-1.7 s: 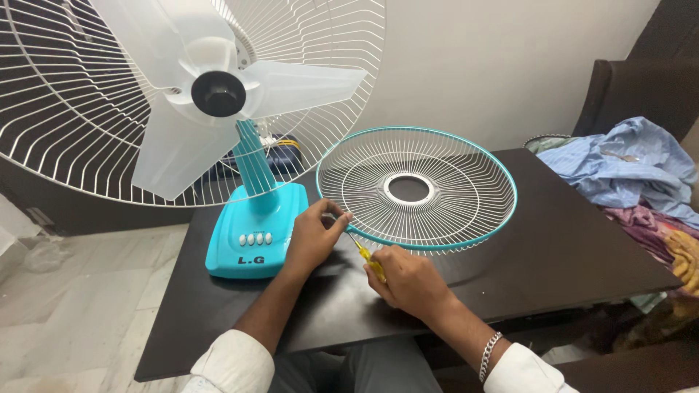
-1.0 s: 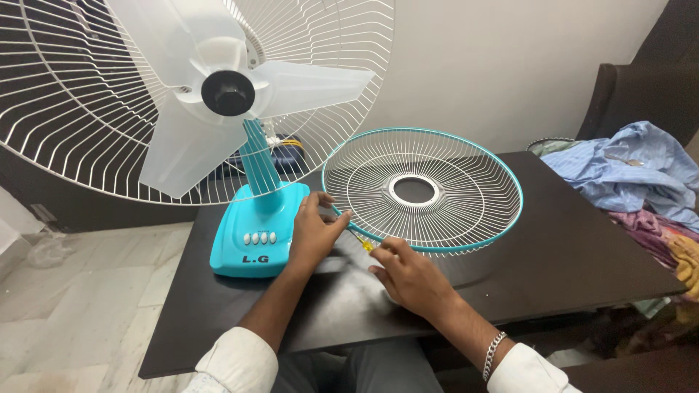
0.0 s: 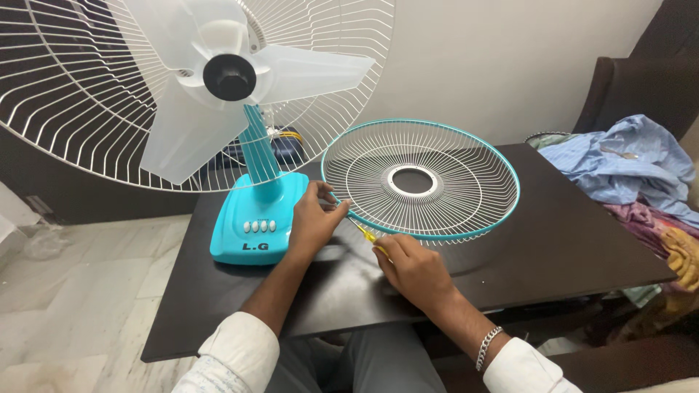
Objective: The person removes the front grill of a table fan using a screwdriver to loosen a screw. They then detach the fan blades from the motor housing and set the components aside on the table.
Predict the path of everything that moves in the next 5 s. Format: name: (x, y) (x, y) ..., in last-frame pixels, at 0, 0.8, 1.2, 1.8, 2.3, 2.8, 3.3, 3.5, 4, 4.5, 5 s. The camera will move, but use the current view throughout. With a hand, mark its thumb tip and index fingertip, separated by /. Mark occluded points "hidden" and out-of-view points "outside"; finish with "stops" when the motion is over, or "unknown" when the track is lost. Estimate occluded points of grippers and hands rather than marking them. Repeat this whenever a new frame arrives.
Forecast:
yellow-handled screwdriver: (371, 238) (374, 239) (374, 240) (380, 238) (387, 243) (395, 246) (396, 245) (399, 248) (400, 249) (403, 247) (405, 246)
left hand: (349, 202)/(331, 190) (351, 206)/(331, 190) (351, 206)/(329, 191) (352, 207)/(330, 190) (355, 213)/(334, 187) (357, 221)/(335, 184) (356, 214)/(354, 204) (354, 216)/(332, 200) (352, 218)/(340, 208) stops
right hand: (376, 252)/(379, 241) (382, 248)/(390, 231) (380, 254)/(376, 233) (381, 248)/(383, 232) (390, 256)/(388, 233) (393, 255)/(403, 243) (402, 250)/(396, 244) (411, 245)/(407, 256) (410, 243)/(401, 260) (400, 254)/(399, 239) (405, 255)/(404, 239)

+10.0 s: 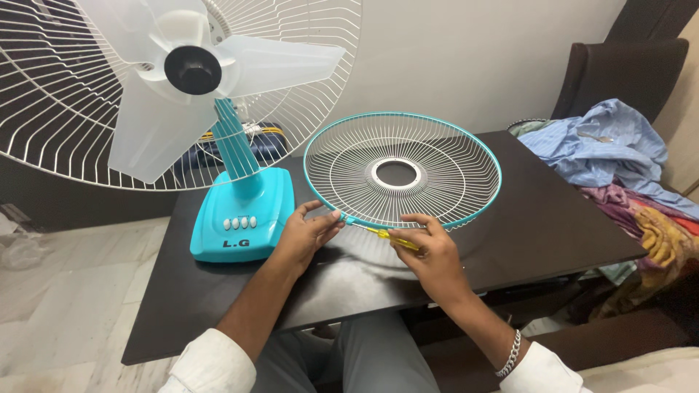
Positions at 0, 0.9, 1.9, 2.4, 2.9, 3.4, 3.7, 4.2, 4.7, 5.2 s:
yellow-handled screwdriver: (388, 235) (384, 232) (387, 231) (407, 219) (391, 229) (395, 240) (393, 242) (393, 241) (392, 234) (386, 235)
right hand: (394, 244)/(389, 229) (391, 242)/(390, 225) (404, 244)/(390, 229) (409, 233)/(409, 213) (392, 238)/(394, 223) (392, 250)/(390, 230) (390, 251)/(387, 231) (388, 250)/(386, 230) (392, 243)/(392, 225) (397, 236)/(389, 228)

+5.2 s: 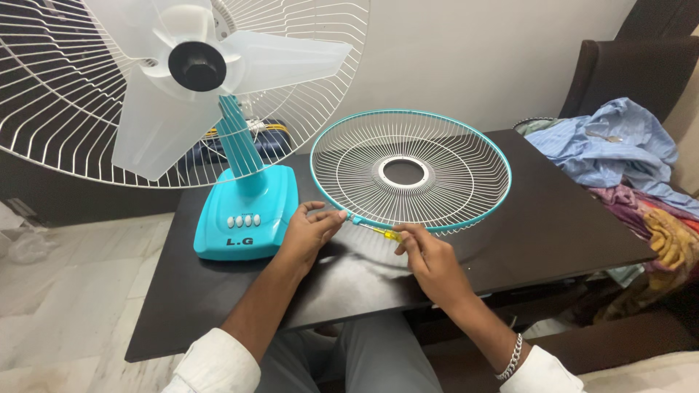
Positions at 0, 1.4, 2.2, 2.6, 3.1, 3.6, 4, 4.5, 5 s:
yellow-handled screwdriver: (391, 235) (392, 241) (389, 239) (390, 239) (389, 232) (388, 230) (413, 218) (430, 245) (409, 247)
left hand: (339, 214)/(323, 203) (336, 208)/(326, 205) (339, 210)/(325, 206) (338, 210)/(325, 206) (338, 211)/(326, 207) (336, 209)/(328, 206) (335, 205)/(327, 199) (374, 239)/(359, 212) (373, 244)/(365, 219)
right hand: (402, 236)/(394, 227) (394, 253)/(396, 234) (395, 244)/(391, 234) (395, 248)/(393, 234) (396, 241)/(391, 232) (400, 244)/(388, 236) (417, 228)/(410, 215) (403, 229)/(389, 237) (382, 237)/(374, 239)

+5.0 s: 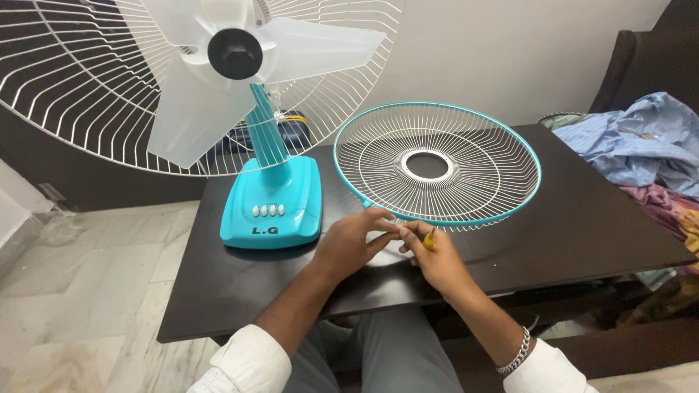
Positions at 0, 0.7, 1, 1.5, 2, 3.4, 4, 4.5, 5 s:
yellow-handled screwdriver: (429, 241) (408, 253) (408, 255) (407, 255) (409, 255) (413, 265) stops
teal plastic rim ring: (437, 164) (437, 162) (437, 164) (438, 175) (440, 176) (431, 181) stops
left hand: (393, 237)/(386, 212) (376, 216)/(359, 200) (374, 213)/(353, 198) (379, 215)/(356, 196) (378, 223)/(374, 205) (380, 241)/(377, 225) (385, 237)/(387, 227) (393, 246)/(392, 229) (396, 244)/(396, 237)
right hand: (402, 231)/(394, 233) (405, 228)/(399, 216) (405, 227)/(399, 218) (408, 230)/(400, 218) (408, 232)/(400, 217) (414, 241)/(404, 227) (412, 238)/(404, 226) stops

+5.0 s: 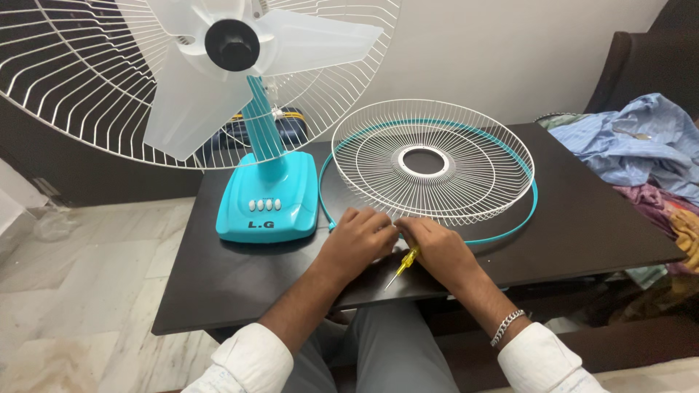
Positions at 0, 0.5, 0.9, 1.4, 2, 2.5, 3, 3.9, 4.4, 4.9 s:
yellow-handled screwdriver: (407, 260) (412, 260) (383, 227) (353, 204) (358, 207) (342, 190) (339, 202) (333, 201) (338, 208) (334, 214)
left hand: (391, 242)/(392, 235) (395, 249)/(396, 237) (341, 197)/(341, 188) (320, 194)/(317, 190) (327, 197)/(326, 187) (303, 186)/(303, 175) (303, 190)/(304, 180) (299, 196)/(298, 185) (305, 203)/(297, 198) (307, 204)/(297, 199)
right hand: (403, 234)/(401, 220) (404, 235)/(402, 222) (358, 212)/(358, 208) (327, 194)/(325, 194) (337, 197)/(338, 192) (317, 182)/(314, 180) (315, 187)/(312, 184) (307, 191)/(305, 189) (314, 199)/(314, 190) (314, 202)/(313, 195)

